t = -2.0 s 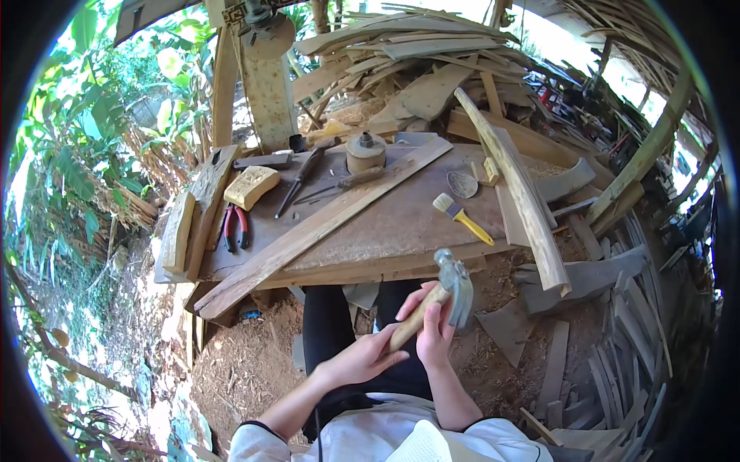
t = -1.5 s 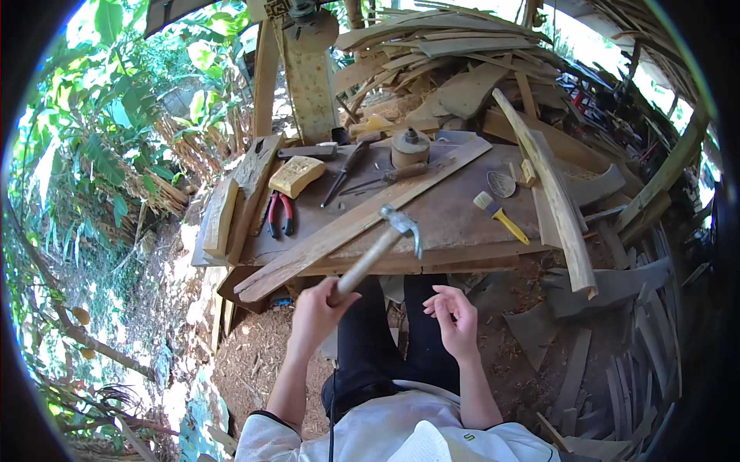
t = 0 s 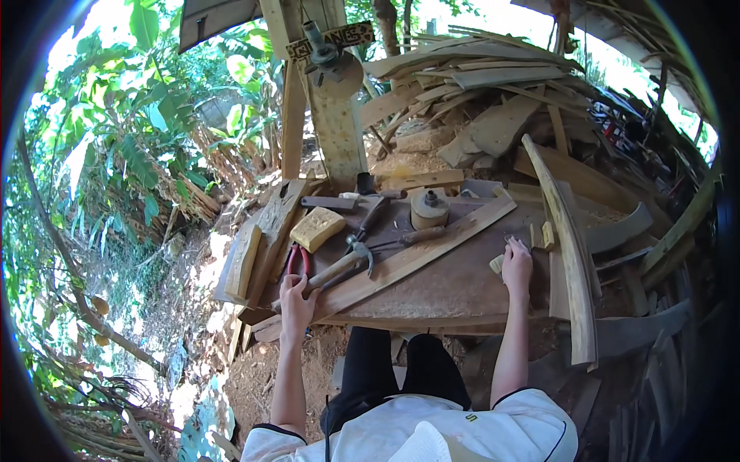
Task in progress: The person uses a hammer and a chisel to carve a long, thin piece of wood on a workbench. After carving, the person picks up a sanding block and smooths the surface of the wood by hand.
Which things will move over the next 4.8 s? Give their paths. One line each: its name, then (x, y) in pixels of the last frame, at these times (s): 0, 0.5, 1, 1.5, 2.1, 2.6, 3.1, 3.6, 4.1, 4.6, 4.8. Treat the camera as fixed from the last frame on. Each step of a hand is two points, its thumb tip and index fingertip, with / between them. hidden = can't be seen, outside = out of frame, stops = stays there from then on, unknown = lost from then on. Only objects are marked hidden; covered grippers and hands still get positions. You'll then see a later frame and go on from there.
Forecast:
long thin flat wooden plank: (393, 269) (391, 272) (398, 286) (403, 292) (410, 291) (393, 293) (391, 295) (393, 296) (381, 296) stops
round sanding disc: (516, 243) (513, 244) (511, 244) (486, 237) (477, 248) (451, 259) (469, 251) (497, 227) (450, 261) stops
left hand: (318, 290)/(308, 275) (365, 306)/(353, 283) (366, 323)/(360, 303) (343, 346)/(325, 316) (331, 356)/(312, 327) (313, 364)/(296, 336) (304, 370)/(286, 342) (303, 371)/(284, 345) (298, 374)/(280, 348) stops
right hand: (510, 246)/(510, 239) (509, 247)/(509, 239) (509, 247)/(509, 240) (484, 253)/(479, 241) (468, 260)/(462, 248) (457, 265)/(450, 254) (460, 256)/(456, 251) (480, 237)/(479, 235) (439, 272)/(439, 266) (434, 272)/(432, 263) (433, 273)/(432, 262)

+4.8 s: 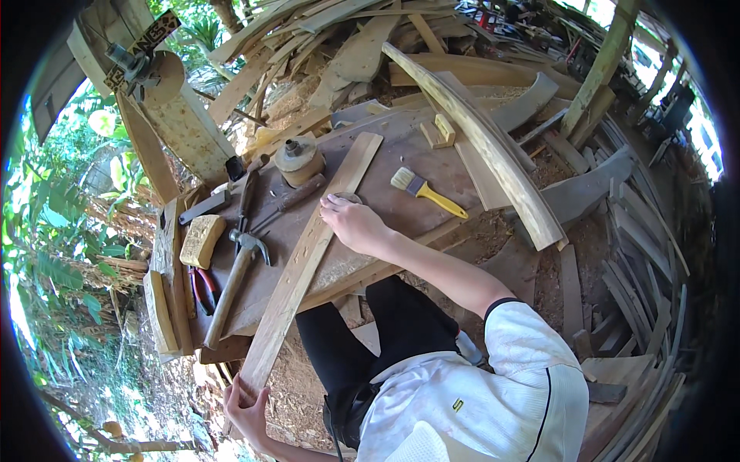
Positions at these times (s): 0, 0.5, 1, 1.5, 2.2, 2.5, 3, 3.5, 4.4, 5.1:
long thin flat wooden plank: (298, 275) (299, 275) (299, 274) (298, 275) (297, 275) (300, 270) (299, 270) (304, 261) (309, 252) (312, 242)
round sanding disc: (342, 204) (343, 206) (344, 206) (343, 207) (338, 215) (336, 212) (325, 235) (334, 219) (341, 215) (310, 267)
left hand: (268, 395)/(237, 377) (268, 395)/(238, 377) (267, 395)/(237, 377) (268, 393)/(236, 378) (268, 394)/(237, 378) (271, 387)/(239, 372) (273, 381)/(242, 367) (263, 403)/(229, 391) stops
right hand: (333, 223)/(327, 212) (331, 227)/(326, 213) (330, 226)/(326, 211) (328, 225)/(325, 211) (324, 236)/(319, 221) (325, 231)/(322, 222) (317, 258)/(308, 245) (325, 233)/(321, 225) (325, 236)/(317, 225) (302, 296)/(296, 292)

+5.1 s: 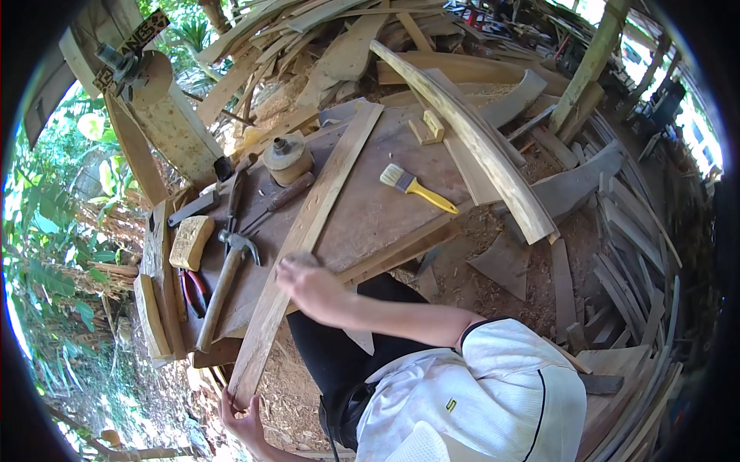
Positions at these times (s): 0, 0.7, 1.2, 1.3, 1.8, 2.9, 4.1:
long thin flat wooden plank: (299, 243) (298, 241) (302, 244) (304, 242) (303, 255) (298, 269) (284, 311)
round sanding disc: (298, 267) (263, 365) (280, 304) (284, 293) (298, 277) (321, 212) (330, 193)
left hand: (255, 402)/(224, 392) (262, 407)/(234, 394) (268, 402)/(238, 391) (269, 399)/(238, 389) (274, 403)/(242, 389) (272, 406)/(244, 382) (267, 407)/(241, 381)
right hand: (291, 297)/(285, 293) (272, 380)/(257, 372) (280, 328)/(265, 317) (281, 322)/(268, 309) (296, 291)/(287, 280) (319, 233)/(309, 226) (321, 204)/(320, 200)

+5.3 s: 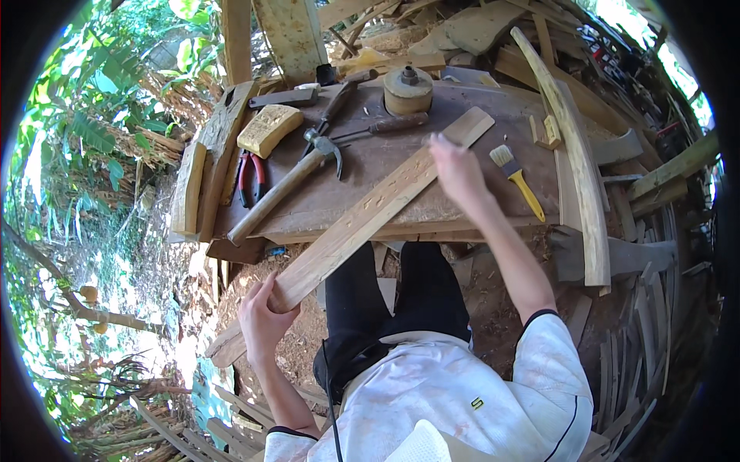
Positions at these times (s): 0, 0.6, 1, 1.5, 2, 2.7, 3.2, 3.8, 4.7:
long thin flat wooden plank: (353, 229) (367, 213) (375, 203) (382, 195) (387, 193) (413, 194) (414, 181) (414, 179) (384, 208)
round sanding disc: (444, 143) (437, 140) (424, 156) (354, 227) (365, 214) (414, 198) (357, 233) (399, 185) (428, 146)
left hand: (295, 308)/(275, 273) (309, 307)/(282, 276) (312, 303)/(282, 274) (311, 304)/(280, 276) (317, 311)/(290, 284) (329, 317)/(311, 293) (318, 301)/(324, 296) (301, 306)/(312, 301) (259, 341)/(275, 335)
right hand: (427, 158)/(424, 154) (429, 154)/(424, 147) (413, 175)/(406, 166) (360, 234)/(348, 219) (353, 250)/(342, 233) (398, 225)/(390, 215) (369, 249)/(357, 236) (403, 198)/(393, 185) (432, 164)/(421, 151)

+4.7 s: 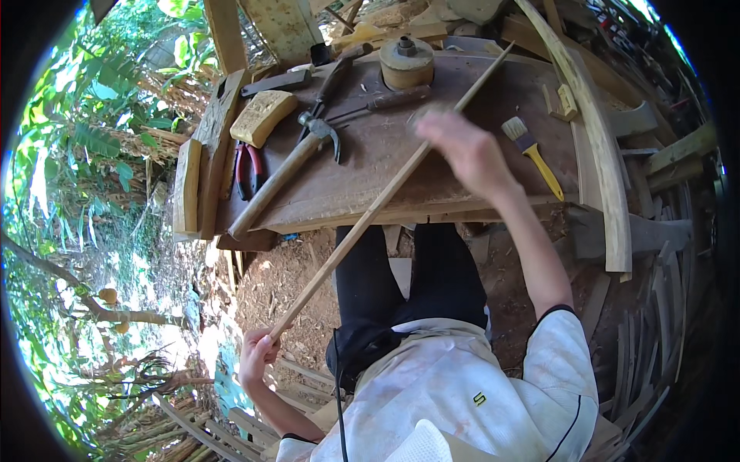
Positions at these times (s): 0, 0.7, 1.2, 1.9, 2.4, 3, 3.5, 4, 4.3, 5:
long thin flat wooden plank: (391, 189) (365, 210) (359, 216) (380, 201) (399, 168) (398, 171) (416, 160) (420, 154) (413, 165) (403, 188)
round sanding disc: (432, 121) (454, 92) (471, 77) (421, 121) (308, 300) (370, 207) (346, 278) (358, 245) (386, 201) (410, 179)
left hand: (268, 335)/(285, 327) (227, 368)/(252, 362) (219, 373)/(244, 366) (251, 353)/(272, 351) (276, 319)/(318, 320) (298, 291)/(355, 314) (316, 272)/(365, 299) (328, 266)/(377, 284) (323, 267)/(384, 282) (291, 296)/(354, 311)
right hand: (438, 140)/(424, 126) (451, 108)/(440, 98) (466, 86)/(456, 77) (408, 145)/(399, 137) (321, 314)/(302, 303) (367, 245)/(349, 229) (357, 293)/(340, 279) (365, 267)/(349, 254) (380, 233)/(365, 218) (417, 184)/(408, 171)

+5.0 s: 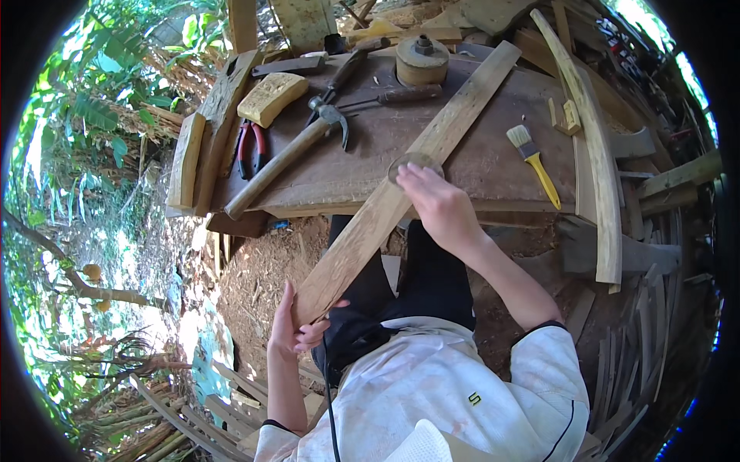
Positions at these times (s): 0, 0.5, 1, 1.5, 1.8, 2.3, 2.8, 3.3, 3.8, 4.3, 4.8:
long thin flat wooden plank: (406, 182) (403, 181) (382, 190) (372, 196) (370, 200) (367, 199) (368, 200) (376, 193) (383, 181) (391, 176) (390, 179)
round sanding disc: (415, 173) (454, 139) (465, 129) (455, 131) (473, 114) (482, 102) (502, 100) (383, 187) (326, 237) (344, 216) (293, 280)
left hand: (283, 280)/(345, 302) (270, 299)/(274, 317) (231, 310)/(237, 324) (213, 321)/(222, 334) (209, 322)/(219, 330) (208, 324)/(217, 333) (206, 331)/(215, 334) (218, 322)/(230, 331) (241, 309)/(254, 322) (259, 318)/(250, 299) (276, 314)/(270, 308)
right hand: (421, 178)/(413, 165) (444, 158)/(438, 143) (460, 143)/(455, 135) (459, 133)/(457, 135) (477, 114)/(475, 117) (482, 100)/(481, 103) (484, 103)/(482, 108) (381, 215)/(368, 192) (324, 271)/(309, 250) (343, 244)/(331, 225) (308, 303)/(289, 284)

